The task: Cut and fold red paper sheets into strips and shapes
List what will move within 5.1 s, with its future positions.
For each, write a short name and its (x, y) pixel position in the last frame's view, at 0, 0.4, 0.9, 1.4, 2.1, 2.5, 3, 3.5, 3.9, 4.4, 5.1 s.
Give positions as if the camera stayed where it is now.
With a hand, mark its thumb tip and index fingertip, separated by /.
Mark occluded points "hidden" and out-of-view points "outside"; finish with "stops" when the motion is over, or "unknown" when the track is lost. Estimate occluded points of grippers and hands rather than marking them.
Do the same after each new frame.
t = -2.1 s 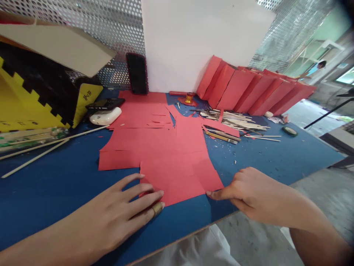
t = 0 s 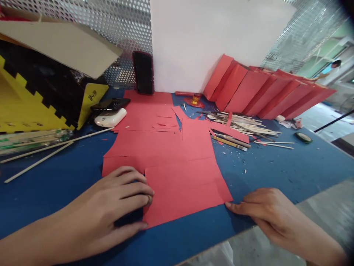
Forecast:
red paper sheet: (184, 190) (179, 192) (162, 193) (140, 248) (161, 229) (162, 227) (162, 223) (162, 228) (160, 226) (160, 216) (156, 219)
left hand: (143, 217)/(152, 207) (145, 223)/(140, 199) (146, 236)/(149, 197) (131, 194)/(134, 164) (148, 203)/(159, 187) (153, 203)/(156, 181) (152, 203)/(157, 184) (152, 205)/(159, 184) (152, 230)/(162, 204) (155, 222)/(167, 182) (155, 221)/(166, 180)
right hand: (252, 207)/(227, 210) (204, 211)/(195, 195) (171, 225)/(177, 210) (157, 180)/(164, 179) (170, 160)/(177, 164) (173, 159)/(177, 165) (173, 163)/(182, 172) (177, 167)/(184, 177) (178, 167)/(190, 176) (180, 165)/(186, 173) (184, 167)/(192, 176)

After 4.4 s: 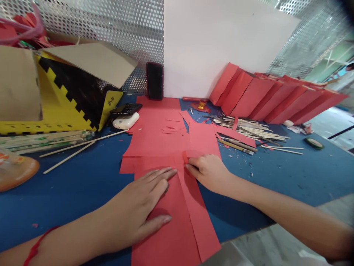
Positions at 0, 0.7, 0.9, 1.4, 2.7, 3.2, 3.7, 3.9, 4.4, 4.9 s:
red paper sheet: (170, 211) (167, 214) (168, 213) (164, 212) (160, 200) (160, 201) (167, 190) (168, 167) (170, 157) (170, 157)
red paper sheet with slit: (161, 146) (161, 146) (161, 146) (161, 146) (161, 146) (159, 148) (174, 119) (193, 86) (177, 172) (170, 183)
narrow red paper strip: hidden hidden hidden (200, 214) (230, 140) stops
left hand: (166, 215)/(177, 180) (166, 215)/(175, 178) (167, 218)/(178, 190) (169, 217)/(183, 208) outside (161, 256)/outside (162, 230)/(175, 226) (153, 190)/(168, 189) (126, 153)/(138, 147) (154, 167)/(157, 159)
right hand: (188, 165)/(194, 173) (192, 167)/(199, 176) (188, 167)/(199, 178) (198, 183)/(204, 194) (198, 157)/(199, 147) (183, 158)/(182, 158) (208, 120)/(209, 122) (223, 112)/(226, 115) (205, 148)/(208, 149) (202, 162)/(200, 153)

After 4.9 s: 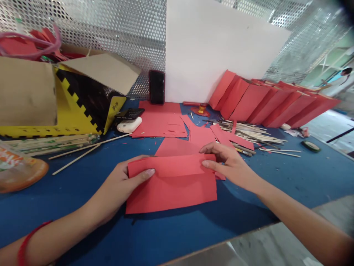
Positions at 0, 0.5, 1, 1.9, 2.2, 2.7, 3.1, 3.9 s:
red paper sheet with slit: (173, 183) (188, 197) (190, 209) (189, 208) (189, 208) (189, 211) stops
left hand: (158, 168)/(160, 160) (161, 198)/(165, 164) (154, 195)/(171, 199) (143, 210)/(161, 204) (142, 211)/(160, 205) (145, 205)/(164, 204) (173, 219)/(180, 198) (168, 220)/(182, 196)
right hand: (202, 163)/(201, 155) (222, 169)/(210, 173) (218, 185)/(209, 183) (227, 194)/(218, 192) (229, 191)/(218, 188) (230, 195)/(216, 189) (217, 188)/(201, 179) (213, 186)/(196, 181)

